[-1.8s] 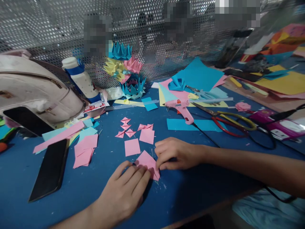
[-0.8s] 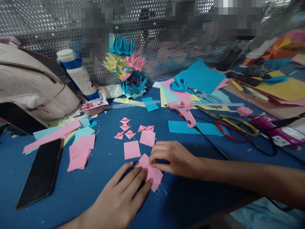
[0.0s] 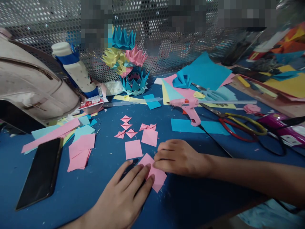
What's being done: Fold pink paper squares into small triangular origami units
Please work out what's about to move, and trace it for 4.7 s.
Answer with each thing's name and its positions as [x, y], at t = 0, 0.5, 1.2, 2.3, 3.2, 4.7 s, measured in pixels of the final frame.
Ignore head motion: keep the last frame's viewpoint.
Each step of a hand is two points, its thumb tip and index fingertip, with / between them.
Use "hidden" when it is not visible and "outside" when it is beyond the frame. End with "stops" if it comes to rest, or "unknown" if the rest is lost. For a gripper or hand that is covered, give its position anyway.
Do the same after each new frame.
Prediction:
left hand: [147, 194]/[154, 176] [147, 196]/[154, 177] [147, 198]/[154, 179] [141, 198]/[154, 182] [143, 198]/[151, 180] [146, 198]/[160, 180]
right hand: [157, 164]/[154, 164] [162, 163]/[156, 167] [162, 167]/[160, 169] [154, 166]/[155, 163] [152, 169]/[155, 169] [157, 159]/[154, 160]

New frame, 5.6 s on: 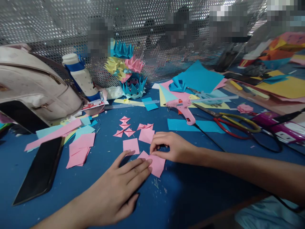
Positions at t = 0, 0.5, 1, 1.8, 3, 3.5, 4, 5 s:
right hand: [153, 152]/[153, 155] [153, 152]/[152, 155] [152, 153]/[151, 155] [153, 154]/[154, 155] [156, 156]/[159, 157] [152, 153]/[154, 152] [152, 155]/[152, 157] [163, 158]/[167, 161]

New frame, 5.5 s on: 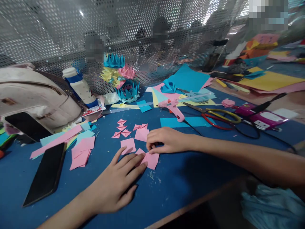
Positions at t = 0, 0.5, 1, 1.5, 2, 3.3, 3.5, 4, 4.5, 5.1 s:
pink paper square: [149, 159] [149, 159] [147, 158] [146, 153] stops
left hand: [133, 183]/[149, 165] [134, 183]/[149, 165] [135, 183]/[149, 164] [145, 184]/[150, 163] [145, 183]/[152, 162] [146, 182]/[153, 160] [146, 183]/[153, 159] [146, 182]/[152, 159] stops
right hand: [150, 152]/[151, 152] [151, 155]/[151, 152] [153, 168]/[154, 164] [152, 153]/[154, 154] [153, 152]/[154, 153] [154, 152]/[156, 154] [154, 151]/[154, 153] [150, 151]/[150, 152] [152, 148]/[151, 152] [152, 151]/[156, 152]

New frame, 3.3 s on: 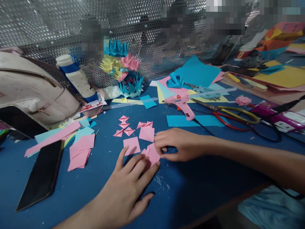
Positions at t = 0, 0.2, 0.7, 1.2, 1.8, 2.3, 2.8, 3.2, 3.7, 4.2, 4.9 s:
left hand: [153, 190]/[161, 164] [153, 190]/[161, 164] [153, 190]/[160, 163] [152, 189]/[159, 164] [150, 189]/[159, 166] [148, 187]/[159, 166] [149, 188]/[160, 165] [150, 188]/[159, 164] [146, 186]/[156, 167] [145, 185]/[155, 165] [149, 186]/[153, 157]
right hand: [162, 155]/[164, 157] [161, 153]/[162, 156] [157, 153]/[156, 154] [159, 151]/[157, 154] [160, 154]/[164, 155] [157, 157]/[155, 155] [156, 156]/[157, 158] [162, 155]/[161, 155] [157, 143]/[158, 145] [157, 146]/[158, 146] [152, 146]/[152, 147]

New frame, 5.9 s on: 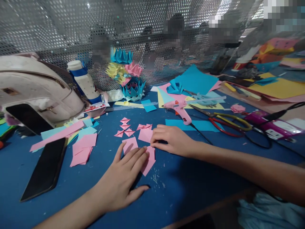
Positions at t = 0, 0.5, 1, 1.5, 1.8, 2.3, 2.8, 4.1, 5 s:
left hand: [149, 187]/[150, 154] [148, 186]/[150, 156] [147, 184]/[150, 156] [145, 182]/[155, 163] [147, 184]/[154, 162] [148, 187]/[153, 163] [149, 188]/[153, 164] [150, 190]/[156, 161] [152, 194]/[155, 163]
right hand: [151, 144]/[154, 146] [149, 147]/[151, 149] [152, 146]/[148, 149] [154, 156]/[148, 156] [154, 156]/[149, 155] [155, 152]/[152, 152] [156, 152]/[151, 155] [151, 156]/[152, 156] [151, 154]/[151, 152]

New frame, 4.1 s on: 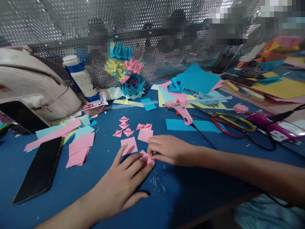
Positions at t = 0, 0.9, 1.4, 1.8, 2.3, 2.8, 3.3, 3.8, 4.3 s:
left hand: [150, 194]/[156, 163] [152, 198]/[155, 166] [148, 190]/[155, 165] [148, 190]/[155, 164] [150, 191]/[155, 163] [150, 191]/[155, 164] [145, 185]/[152, 168] [145, 187]/[153, 173] [145, 189]/[153, 172]
right hand: [150, 158]/[152, 158] [150, 155]/[151, 154] [154, 155]/[152, 153] [150, 156]/[151, 156] [149, 155]/[150, 156] [157, 160]/[153, 160] [157, 158]/[151, 157] [153, 158]/[155, 156] [153, 154]/[153, 156]

